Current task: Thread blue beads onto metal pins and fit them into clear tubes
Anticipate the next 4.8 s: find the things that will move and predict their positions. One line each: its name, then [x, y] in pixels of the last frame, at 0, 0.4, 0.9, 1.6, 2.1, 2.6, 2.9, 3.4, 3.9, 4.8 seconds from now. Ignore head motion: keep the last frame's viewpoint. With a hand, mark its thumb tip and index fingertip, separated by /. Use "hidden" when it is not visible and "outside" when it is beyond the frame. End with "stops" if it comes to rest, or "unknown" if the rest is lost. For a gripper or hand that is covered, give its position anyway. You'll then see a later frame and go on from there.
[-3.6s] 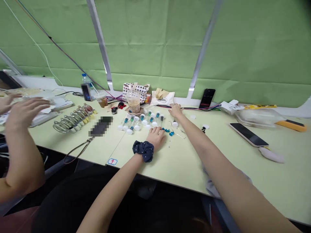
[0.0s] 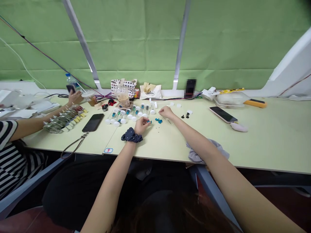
thin metal pin: hidden [153, 116] [150, 116] [150, 116] [154, 109] [169, 118] hidden hidden hidden hidden
thin metal pin: hidden hidden hidden hidden hidden hidden hidden [167, 124] [160, 126] [156, 127]

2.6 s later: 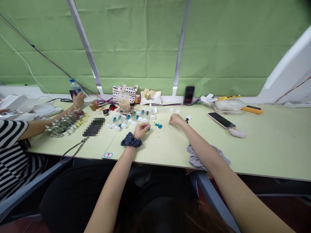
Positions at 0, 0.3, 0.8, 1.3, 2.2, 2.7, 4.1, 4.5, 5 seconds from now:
thin metal pin: hidden hidden [167, 129] [160, 131] [156, 132] [156, 132] [155, 132] [154, 127] [154, 127]
right hand: [170, 124]/[171, 123] [170, 129]/[170, 125] [170, 130]/[168, 128] [166, 131]/[161, 131] [162, 131]/[157, 133] [162, 132]/[157, 133] [160, 132]/[157, 133] [158, 128]/[155, 128] [157, 129]/[154, 129]

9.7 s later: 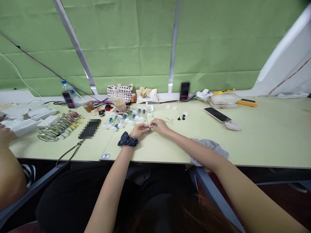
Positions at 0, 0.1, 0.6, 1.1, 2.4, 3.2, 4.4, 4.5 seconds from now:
small black stopper: [179, 118] [179, 118] [179, 118] [179, 118] [179, 118] hidden [152, 127] [151, 126]
left hand: [150, 130]/[149, 128] [150, 130]/[149, 128] [149, 129]/[148, 127] [149, 129]/[148, 127] [148, 126]/[147, 125] [146, 124]/[146, 124] [148, 130]/[149, 126] [148, 130]/[149, 126]
right hand: [150, 127]/[151, 127] [150, 127]/[151, 127] [151, 125]/[152, 127] [150, 124]/[153, 124] [157, 123]/[159, 124] [177, 119]/[176, 117] [151, 131]/[153, 128] [151, 131]/[153, 128]

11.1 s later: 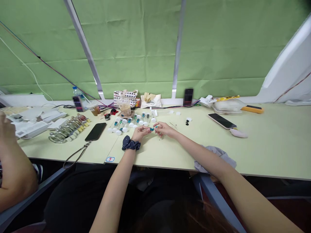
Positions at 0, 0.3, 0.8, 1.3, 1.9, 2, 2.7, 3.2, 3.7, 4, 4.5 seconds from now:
metal pin with blue beads: [152, 129] [153, 130] [152, 130] [153, 131] [153, 130] [152, 130] [152, 130] [153, 131] [153, 131] [156, 129] [157, 121]
small black stopper: [155, 129] [155, 130] [154, 130] [155, 131] [155, 131] [155, 130] [155, 130] [156, 131] [156, 132] [159, 129] [160, 123]
left hand: [150, 130]/[149, 129] [150, 132]/[150, 130] [150, 131]/[150, 130] [150, 132]/[150, 131] [151, 132]/[150, 130] [150, 131]/[149, 130] [151, 131]/[150, 130] [151, 132]/[150, 131] [151, 131]/[150, 130] [153, 129]/[154, 128] [156, 123]/[156, 123]
right hand: [154, 129]/[154, 127] [154, 127]/[155, 127] [154, 128]/[154, 127] [154, 127]/[154, 128] [154, 128]/[154, 127] [154, 129]/[154, 128] [154, 129]/[154, 128] [154, 127]/[154, 128] [153, 128]/[154, 128] [154, 125]/[155, 128] [160, 119]/[159, 122]

